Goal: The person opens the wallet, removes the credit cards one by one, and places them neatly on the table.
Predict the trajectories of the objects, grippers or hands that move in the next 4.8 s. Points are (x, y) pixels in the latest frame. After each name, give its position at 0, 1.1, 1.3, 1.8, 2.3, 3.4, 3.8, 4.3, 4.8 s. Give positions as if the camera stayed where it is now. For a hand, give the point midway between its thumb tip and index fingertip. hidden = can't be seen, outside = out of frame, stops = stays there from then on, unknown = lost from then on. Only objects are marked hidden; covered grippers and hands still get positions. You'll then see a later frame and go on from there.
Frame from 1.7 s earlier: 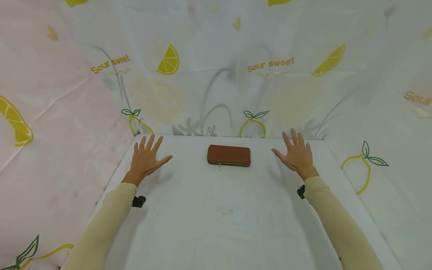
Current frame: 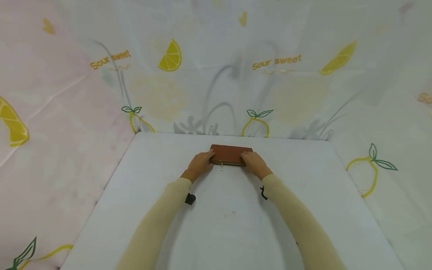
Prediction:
right hand: (241, 163) (244, 159) (244, 156) (224, 156) (222, 159) (224, 154) (235, 155) (249, 155) (257, 162)

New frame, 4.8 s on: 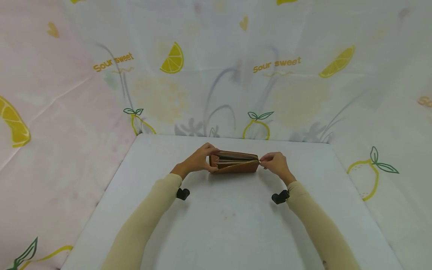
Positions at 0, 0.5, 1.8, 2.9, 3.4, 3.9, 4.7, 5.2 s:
black VIP card: hidden hidden hidden (239, 151) (266, 143) (277, 160) (275, 163) (275, 164)
right hand: (257, 163) (257, 169) (239, 157) (241, 149) (268, 141) (279, 159) (275, 166) (273, 165)

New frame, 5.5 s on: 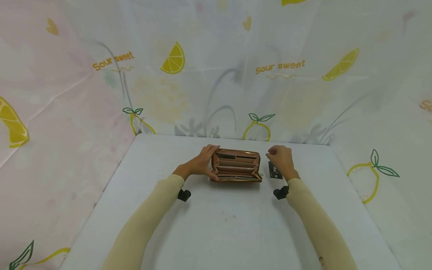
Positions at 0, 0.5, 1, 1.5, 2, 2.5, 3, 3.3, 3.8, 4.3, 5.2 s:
plain black card: hidden hidden hidden hidden (241, 158) (253, 147) (280, 155) (287, 168) (287, 171) stops
right hand: (264, 154) (240, 158) (241, 159) (240, 159) (241, 157) (254, 142) (284, 152) (291, 165) (291, 171) (288, 170) (284, 166)

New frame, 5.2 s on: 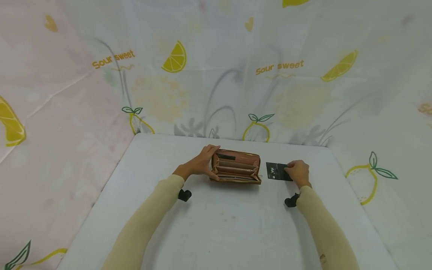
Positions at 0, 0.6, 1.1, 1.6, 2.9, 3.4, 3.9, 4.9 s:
white card with black stripe: hidden hidden hidden hidden (236, 153) (257, 145) (290, 156) (297, 172)
right hand: (283, 166) (241, 154) (237, 158) (236, 159) (239, 152) (260, 145) (293, 157) (300, 177)

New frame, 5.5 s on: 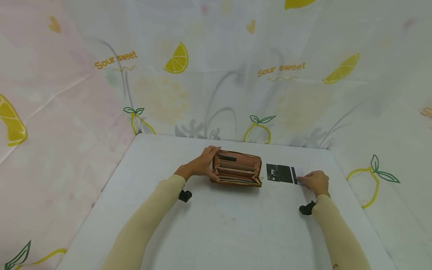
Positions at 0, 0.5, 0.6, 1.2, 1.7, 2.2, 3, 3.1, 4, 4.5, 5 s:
black VIP card: hidden hidden hidden hidden hidden hidden hidden hidden (226, 155) (229, 148) (256, 140)
right hand: (299, 180) (288, 168) (279, 160) (230, 152) (227, 158) (225, 157) (226, 159) (226, 160) (224, 155) (229, 147) (258, 142)

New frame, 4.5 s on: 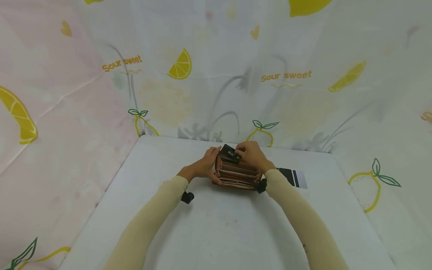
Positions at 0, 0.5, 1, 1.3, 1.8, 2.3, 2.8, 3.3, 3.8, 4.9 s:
black VIP card: (230, 154) (258, 146) (299, 161) (312, 173) (313, 184) stops
right hand: (231, 152) (260, 148) (304, 163) (317, 174) (319, 187) (319, 190) (316, 188) (306, 180) (255, 154) (222, 159)

